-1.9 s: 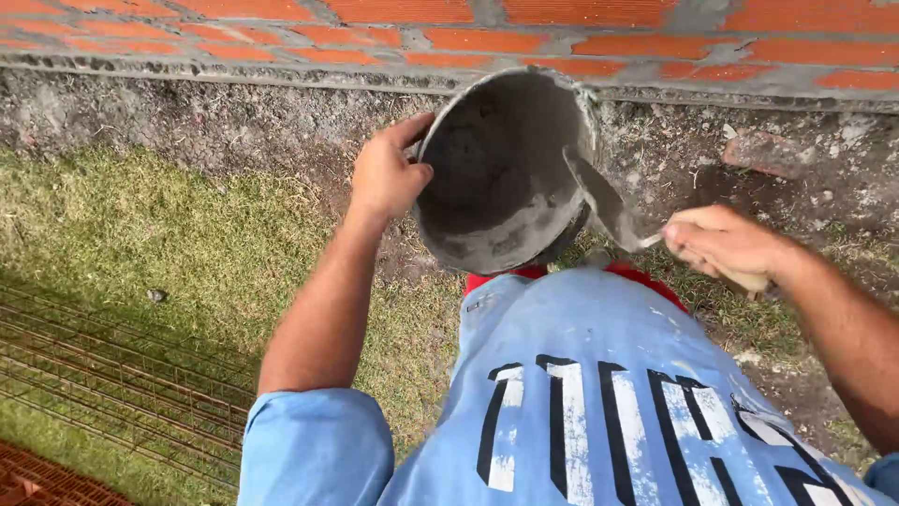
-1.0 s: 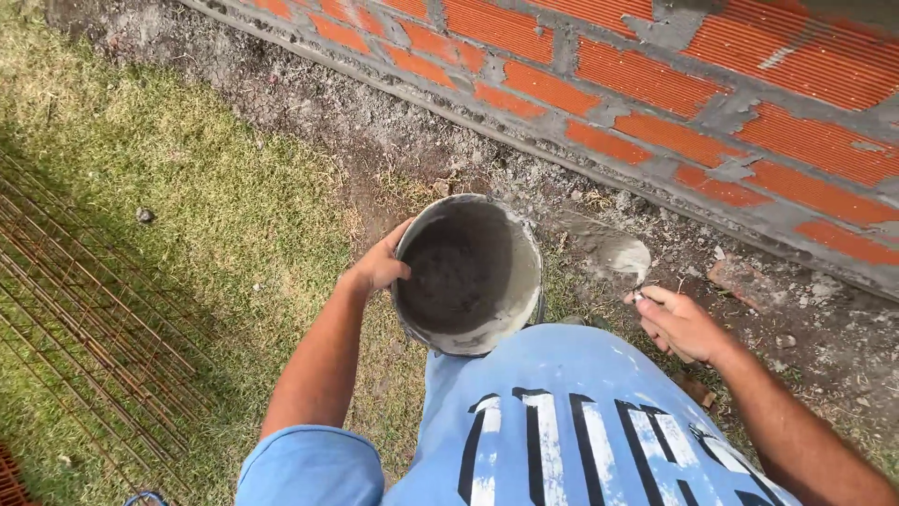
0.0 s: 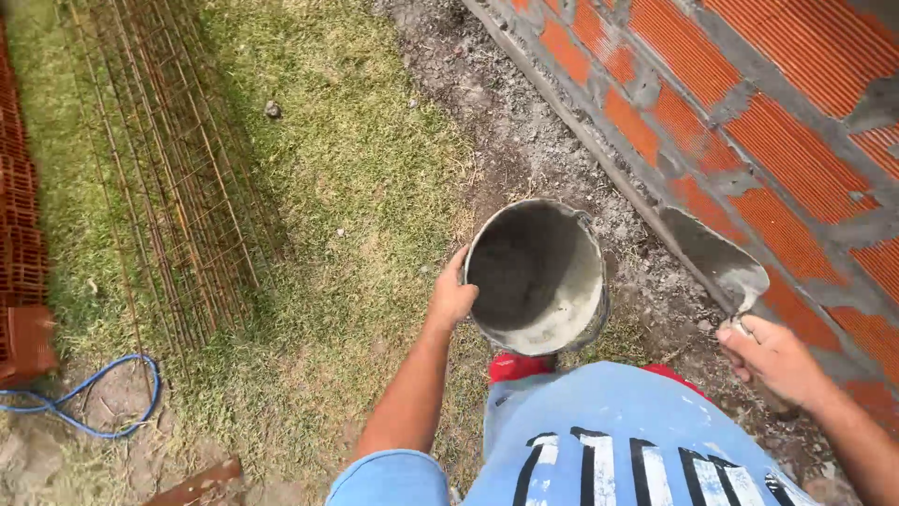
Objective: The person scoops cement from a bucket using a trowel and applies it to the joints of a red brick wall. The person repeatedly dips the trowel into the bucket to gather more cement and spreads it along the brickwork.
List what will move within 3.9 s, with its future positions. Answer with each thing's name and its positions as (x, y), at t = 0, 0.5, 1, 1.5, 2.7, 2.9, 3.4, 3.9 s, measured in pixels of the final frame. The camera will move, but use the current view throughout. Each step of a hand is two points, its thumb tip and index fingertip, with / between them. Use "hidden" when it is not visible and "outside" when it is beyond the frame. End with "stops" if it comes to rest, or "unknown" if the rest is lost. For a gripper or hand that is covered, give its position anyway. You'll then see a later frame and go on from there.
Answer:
cement-coated black bucket: (535, 277) (546, 309) (554, 344) (578, 362) (581, 359) (586, 354) (614, 375) (607, 376)
steel trowel with wooden handle: (733, 274) (754, 291) (762, 298) (633, 346) (622, 339) (648, 338) (625, 337) (622, 338)
left hand: (467, 292)/(467, 244) (478, 318)/(474, 266) (491, 353)/(494, 310) (509, 366)/(517, 318) (514, 355)/(527, 303) (527, 346)/(548, 298) (546, 357)/(579, 318) (550, 353)/(562, 334)
right hand: (720, 332)/(735, 351) (761, 357)/(770, 371) (772, 362)/(755, 373) (663, 385)/(678, 394) (659, 388)/(649, 367) (667, 403)/(678, 403) (622, 365)/(632, 368) (638, 368)/(651, 362)

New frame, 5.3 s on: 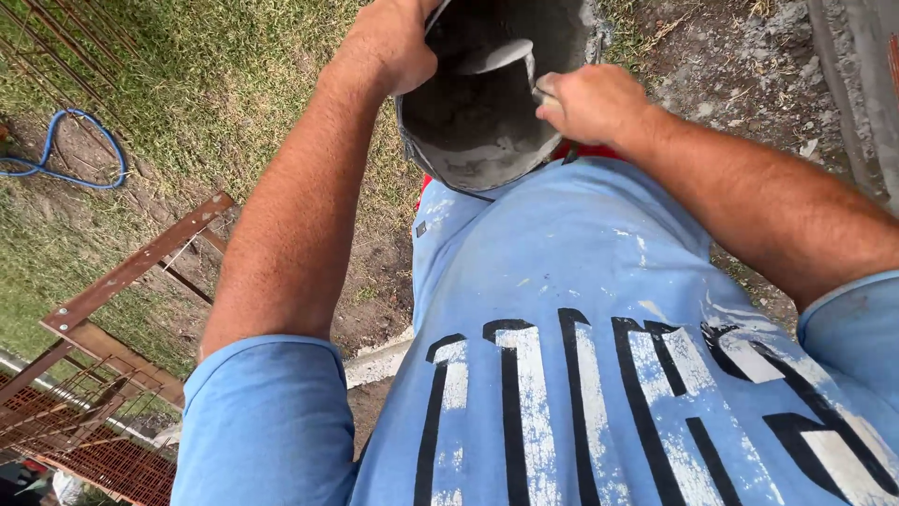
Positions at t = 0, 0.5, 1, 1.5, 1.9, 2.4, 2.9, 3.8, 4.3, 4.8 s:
cement-coated black bucket: (496, 79) (501, 84) (504, 77) (507, 79) (505, 72) (509, 78) (504, 77) (496, 67) (494, 66) outside
steel trowel with wooden handle: (511, 53) (520, 17) (543, 80) (542, 45) (536, 89) (515, 71) (466, 90) (445, 110) (506, 100) (636, 75)
left hand: (415, 53)/(449, 15) (411, 57)/(457, 5) (416, 50)/outside (421, 48)/(465, 11) (417, 53)/outside (420, 53)/(462, 11) (420, 58)/(455, 9) (413, 51)/(441, 1) (397, 45)/outside (353, 7)/outside
right hand: (538, 108)/(546, 87) (546, 90)/(568, 74) (558, 119)/(578, 109) (555, 109)/(579, 103) (546, 132)/(568, 126) (536, 132)/(555, 119) (532, 132)/(518, 110) (528, 146)/(501, 126) (562, 155)/(539, 129) (609, 180)/(614, 162)

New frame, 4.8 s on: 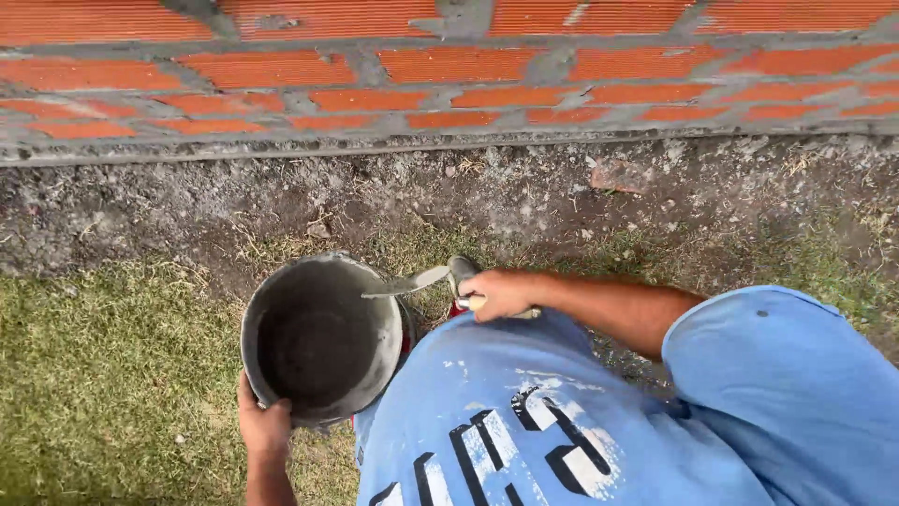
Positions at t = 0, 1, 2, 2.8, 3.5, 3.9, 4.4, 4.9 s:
cement-coated black bucket: (323, 340) (282, 328) (480, 250) (441, 262) (315, 276) (316, 258) (361, 247) (425, 278)
steel trowel with wooden handle: (426, 277) (420, 309) (626, 342) (585, 331) (535, 304) (479, 299) (415, 313) (468, 334)
left hand: (283, 409)/(251, 368) (246, 398)/(226, 360) (405, 341)/(393, 289) (357, 356)/(339, 287) (280, 380)/(238, 333) (251, 379)/(192, 322) (289, 361)/(238, 293) (338, 360)/(311, 289)
right hand: (479, 320)/(472, 310) (426, 348)/(445, 364) (613, 384)/(612, 382) (570, 383)/(590, 362) (545, 346)/(552, 353) (498, 384)/(493, 362) (412, 397)/(429, 390) (459, 405)/(479, 388)

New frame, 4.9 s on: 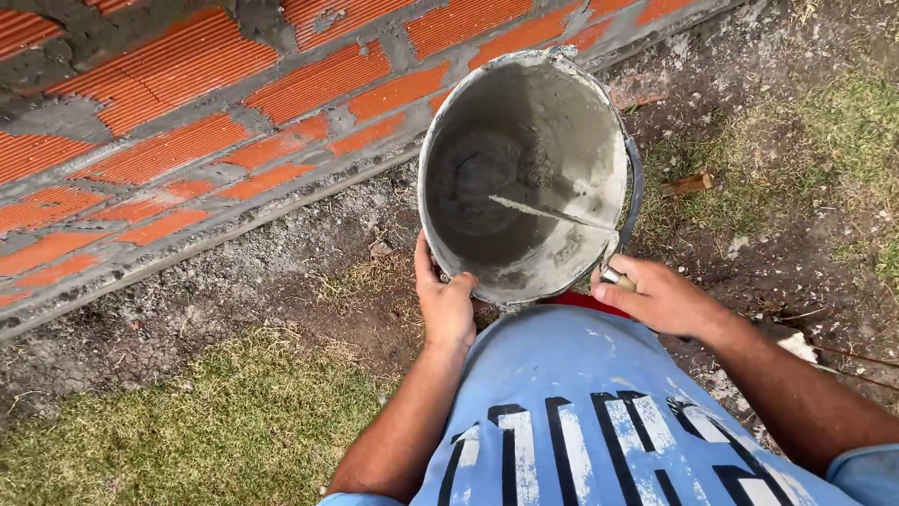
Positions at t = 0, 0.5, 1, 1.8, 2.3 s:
cement-coated black bucket: (524, 177) (581, 124) (636, 81) (629, 60) (636, 64)
steel trowel with wooden handle: (579, 221) (675, 132) (726, 96) (672, 87) (697, 91)
left hand: (473, 281)/(424, 232) (531, 235)/(477, 186) (561, 185)/(521, 116) (538, 125)/(526, 46) (528, 131)/(522, 52)
right hand: (599, 282)/(607, 271) (697, 195)/(694, 218) (727, 164)/(722, 168) (645, 140)/(660, 146) (685, 143)/(715, 148)

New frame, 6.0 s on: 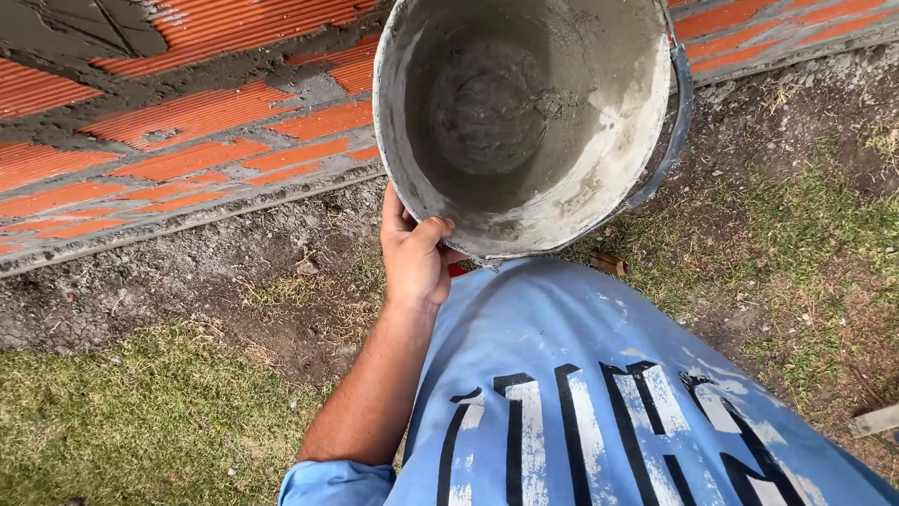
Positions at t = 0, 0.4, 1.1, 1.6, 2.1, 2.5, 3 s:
cement-coated black bucket: (523, 110) (515, 108) (520, 109) (534, 158) (521, 205) (481, 212) (456, 226)
steel trowel with wooden handle: hidden hidden hidden (663, 65) (620, 202) (539, 195) (547, 179)
left hand: (449, 226)/(410, 172) (443, 227)/(404, 174) (445, 226)/(397, 168) (454, 262)/(412, 199) (450, 297)/(403, 234) (440, 297)/(398, 233) (407, 302)/(368, 236)

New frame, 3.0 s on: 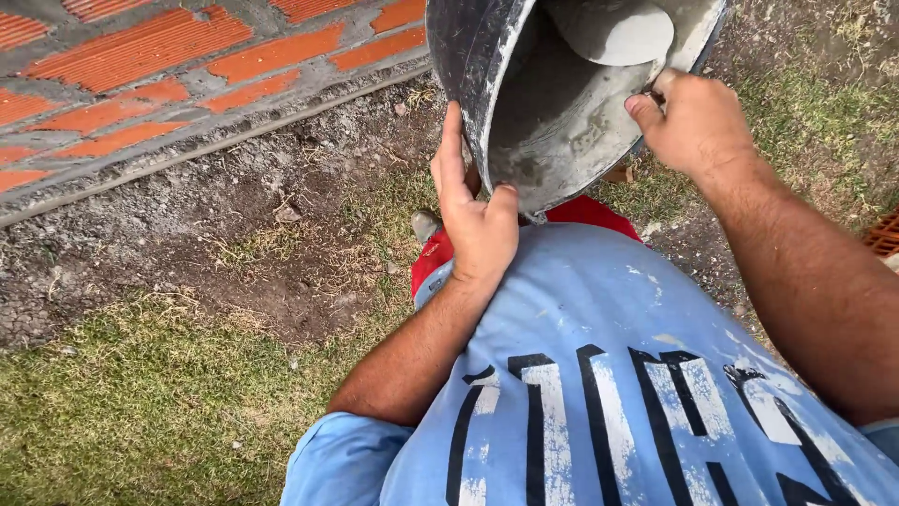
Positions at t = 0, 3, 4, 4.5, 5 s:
cement-coated black bucket: (573, 77) outside outside (411, 51) (354, 101)
left hand: (500, 192)/(450, 109) (486, 113)/(401, 45) (448, 171)/(375, 115) (396, 224)/(342, 190) (361, 270)/(297, 235)

